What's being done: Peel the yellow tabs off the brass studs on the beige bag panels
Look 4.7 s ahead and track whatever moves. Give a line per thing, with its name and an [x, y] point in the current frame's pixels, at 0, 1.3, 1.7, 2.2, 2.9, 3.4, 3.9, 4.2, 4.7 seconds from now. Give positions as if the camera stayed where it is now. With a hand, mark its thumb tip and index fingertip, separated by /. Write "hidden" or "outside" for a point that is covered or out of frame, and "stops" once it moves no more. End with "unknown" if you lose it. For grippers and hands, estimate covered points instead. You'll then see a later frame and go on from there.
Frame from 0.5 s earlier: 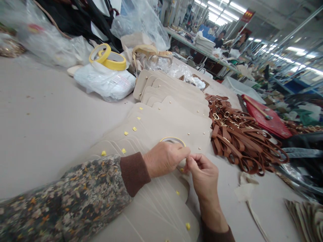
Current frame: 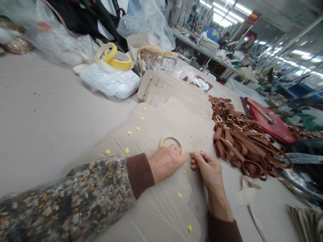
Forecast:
thin yellow tape roll: [172, 146] [170, 144] [176, 129] [179, 136] [178, 140] [181, 140] [172, 138] stops
left hand: [180, 159]/[179, 161] [178, 155]/[179, 158] [184, 139]/[186, 140] [184, 148]/[189, 147] [185, 150]/[187, 150] [188, 149]/[188, 151] [181, 150]/[180, 152] stops
right hand: [194, 152]/[193, 156] [199, 151]/[193, 145] [200, 151]/[194, 141] [201, 150]/[198, 142] [194, 153]/[189, 152] [198, 149]/[197, 153] [189, 152]/[188, 156] [190, 152]/[193, 152] [189, 152]/[188, 156]

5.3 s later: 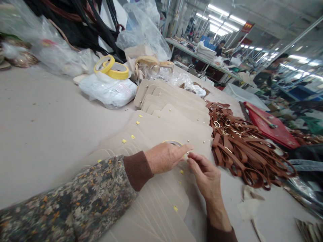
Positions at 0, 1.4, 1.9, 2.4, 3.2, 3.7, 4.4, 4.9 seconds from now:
thin yellow tape roll: [172, 147] [168, 146] [167, 146] [168, 143] [173, 141] [176, 143] [169, 141] [167, 142]
left hand: [184, 160]/[191, 149] [177, 158]/[177, 161] [177, 158]/[176, 161] [176, 153]/[178, 155] [180, 154]/[187, 149] [181, 155]/[183, 154] [178, 152]/[177, 155] [176, 153]/[176, 156]
right hand: [190, 161]/[188, 156] [187, 152]/[187, 157] [190, 152]/[192, 151] [186, 155]/[186, 156] [191, 155]/[188, 151] [188, 157]/[184, 156] [189, 155]/[189, 159] [182, 159]/[182, 164]

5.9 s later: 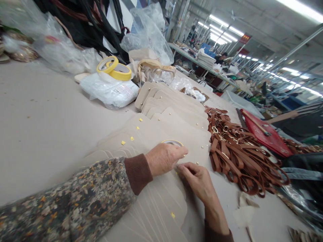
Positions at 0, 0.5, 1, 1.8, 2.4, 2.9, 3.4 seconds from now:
thin yellow tape roll: [172, 147] [172, 148] [173, 145] [165, 142] [163, 141] [157, 130] [89, 119]
left hand: [180, 156]/[185, 156] [183, 161]/[185, 157] [181, 159]/[181, 159] [172, 152]/[173, 156] [171, 151]/[172, 155] [163, 138]/[175, 141] [84, 116]/[95, 110]
right hand: [182, 166]/[180, 171] [186, 161]/[183, 160] [185, 156]/[184, 161] [184, 155]/[183, 160] [185, 154]/[183, 158] [184, 158]/[181, 160] [186, 155]/[184, 150]

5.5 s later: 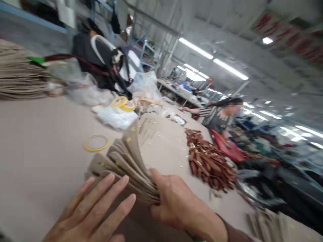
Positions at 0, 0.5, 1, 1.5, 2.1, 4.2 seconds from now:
stack of beige panels with yellow tabs: [130, 185] [151, 191] [152, 199] [155, 198] [149, 201] [140, 189]
left hand: [120, 219]/[135, 198] [149, 189]/[159, 177] [153, 203]/[175, 176] [153, 205]/[176, 176] [151, 207]/[177, 185] [129, 159]/[128, 156]
right hand: [160, 208]/[150, 189] [207, 213]/[216, 186] [202, 220]/[208, 196] [203, 234]/[209, 209] [191, 239]/[196, 213] [165, 198]/[167, 173]

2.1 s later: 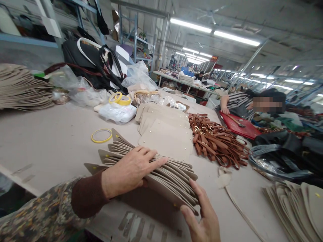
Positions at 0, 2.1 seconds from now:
stack of beige panels with yellow tabs: [148, 178] [134, 169]
left hand: [146, 180]/[167, 159] [121, 143]/[122, 142]
right hand: [185, 202]/[191, 182] [163, 175]/[160, 152]

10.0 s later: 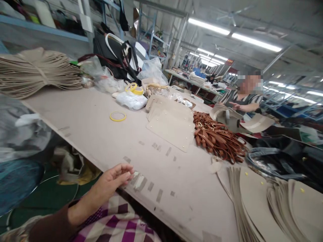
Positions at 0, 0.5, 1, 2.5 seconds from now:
left hand: [133, 172]/[133, 170] [115, 146]/[118, 146] [146, 121]/[145, 116] [147, 125]/[145, 111]

